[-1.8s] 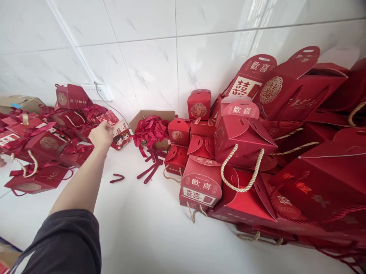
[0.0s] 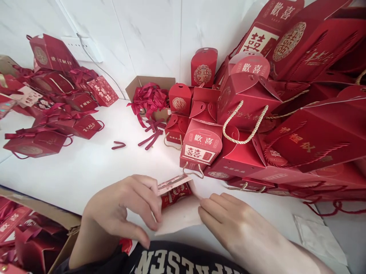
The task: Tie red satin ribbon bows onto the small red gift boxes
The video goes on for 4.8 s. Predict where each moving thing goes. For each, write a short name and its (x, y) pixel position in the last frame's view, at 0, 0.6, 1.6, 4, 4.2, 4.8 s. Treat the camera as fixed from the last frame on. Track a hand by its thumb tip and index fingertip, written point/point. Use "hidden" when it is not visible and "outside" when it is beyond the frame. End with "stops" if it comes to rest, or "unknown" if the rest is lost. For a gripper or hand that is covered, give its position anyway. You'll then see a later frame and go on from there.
small red gift box with cartoon couple print: (176, 202) (168, 189) (154, 163) (155, 177) (151, 182) (152, 182)
left hand: (153, 251)/(162, 237) (155, 198)/(173, 165) (159, 176)/(158, 152) (150, 167)/(152, 169) (146, 174)/(152, 169) (105, 145)/(105, 143)
right hand: (212, 213)/(211, 230) (191, 182)/(177, 175) (149, 180)/(148, 162) (156, 183)/(161, 159) (158, 169)/(151, 163) (158, 170)/(158, 174)

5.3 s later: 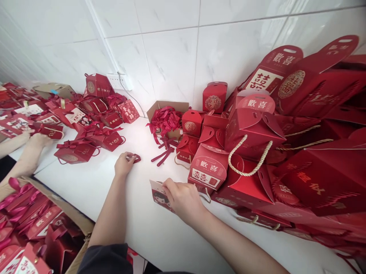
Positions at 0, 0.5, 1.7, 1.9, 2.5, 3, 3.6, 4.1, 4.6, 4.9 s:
small red gift box with cartoon couple print: (163, 196) (159, 174) (157, 165) stops
dark red handle strap: (135, 158) (134, 153) (155, 150) (162, 145) (163, 145) (163, 143) (157, 146) (159, 161) (162, 169) (153, 179)
left hand: (136, 156)/(133, 157) (132, 151)/(131, 152) (163, 148)/(169, 143) (163, 152)/(175, 146) (165, 158)/(172, 151) (166, 149)/(172, 149) (166, 150)/(167, 158) (168, 157)/(171, 160) (169, 160)/(172, 164) (166, 160)/(165, 168)
right hand: (167, 187)/(168, 191) (164, 168)/(160, 168) (173, 155)/(170, 155) (170, 154)/(170, 156) (174, 157)/(170, 158) (174, 153)/(171, 155) (171, 161)/(167, 151) (170, 160)/(166, 158) (169, 165)/(168, 162) (176, 170)/(159, 170)

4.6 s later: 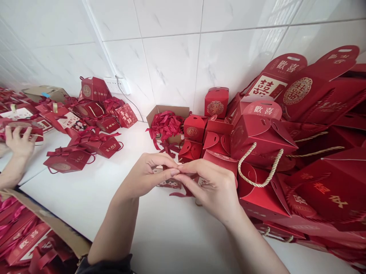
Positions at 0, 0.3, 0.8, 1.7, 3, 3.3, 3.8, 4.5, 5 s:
small red gift box with cartoon couple print: (169, 180) (169, 180) (169, 180) (165, 176) (163, 181) (163, 182) (166, 181) (163, 187) (161, 190)
dark red handle strap: (182, 192) (176, 205) (183, 188) (161, 183) (163, 183) (160, 189) (175, 170) (171, 171) (158, 175)
left hand: (178, 171)/(180, 175) (176, 172)/(174, 181) (168, 165)/(168, 151) (166, 174)/(164, 163) (164, 178)/(164, 173) (165, 171)/(162, 157) (164, 190)/(170, 166) (161, 174)/(164, 175) (163, 182)/(165, 180)
right hand: (179, 178)/(179, 174) (189, 185)/(171, 185) (193, 184)/(178, 181) (169, 184)/(165, 189) (168, 185)/(164, 187) (165, 192)/(161, 198) (169, 175)/(171, 174) (166, 175)/(167, 172) (166, 182)/(162, 183)

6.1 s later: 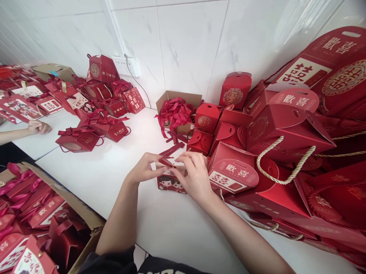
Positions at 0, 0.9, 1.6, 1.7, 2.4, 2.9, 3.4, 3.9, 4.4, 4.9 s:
small red gift box with cartoon couple print: (171, 178) (168, 191) (168, 190) (168, 189) (170, 189) (173, 178) (173, 181) (171, 176) (170, 178) (172, 171)
dark red handle strap: (166, 162) (167, 168) (166, 169) (165, 168) (166, 167) (175, 158) (179, 160) (175, 157) (173, 160) (179, 161)
left hand: (169, 170)/(173, 168) (167, 181)/(167, 178) (167, 182)/(163, 175) (166, 182)/(163, 175) (168, 180)/(168, 168) (171, 162)/(175, 162) (175, 169)/(178, 166) (172, 165)/(173, 165) (174, 165)/(172, 169) (174, 165)/(174, 168)
right hand: (172, 167)/(176, 165) (175, 168)/(169, 169) (175, 176)/(172, 178) (175, 175)/(172, 177) (173, 175)/(170, 178) (178, 165)/(177, 168) (179, 168)/(180, 171) (181, 163)/(181, 158) (181, 163)/(179, 162) (179, 165)/(180, 167)

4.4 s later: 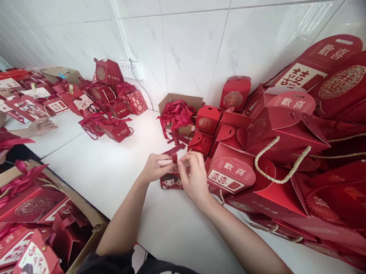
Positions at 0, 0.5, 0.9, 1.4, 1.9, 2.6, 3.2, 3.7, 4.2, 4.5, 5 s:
left hand: (175, 165)/(173, 168) (175, 165)/(175, 168) (172, 165)/(173, 166) (171, 163)/(172, 164) (171, 164)/(172, 162) (171, 164)/(173, 162) (171, 166)/(171, 168) (174, 167)/(173, 165) (172, 167)/(172, 166) (174, 163)/(174, 161) (173, 164)/(173, 167)
right hand: (181, 162)/(180, 162) (180, 165)/(181, 167) (176, 165)/(176, 168) (176, 162)/(176, 167) (176, 163)/(173, 158) (177, 162)/(173, 160) (179, 161)/(173, 161) (178, 161)/(177, 164) (178, 160)/(175, 162) (178, 160)/(174, 159) (172, 161)/(176, 154)

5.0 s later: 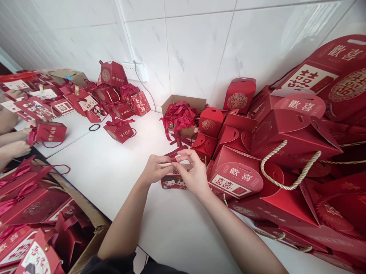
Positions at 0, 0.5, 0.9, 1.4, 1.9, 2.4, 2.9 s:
small red gift box with cartoon couple print: (173, 177) (174, 178) (173, 179) (136, 154) (114, 148) (106, 138) (106, 138)
dark red handle strap: (174, 159) (176, 161) (174, 161) (127, 141) (96, 136) (91, 124) (91, 124)
left hand: (176, 166)/(175, 169) (177, 169)/(176, 165) (174, 166)/(173, 165) (139, 161)/(128, 159) (121, 158)/(110, 161) (131, 152)/(120, 147) (174, 167)/(173, 167)
right hand: (175, 163)/(178, 156) (183, 159)/(181, 155) (181, 164)/(177, 163) (174, 241)/(161, 243) (179, 229)/(167, 230) (179, 225)/(167, 225) (178, 224)/(169, 225)

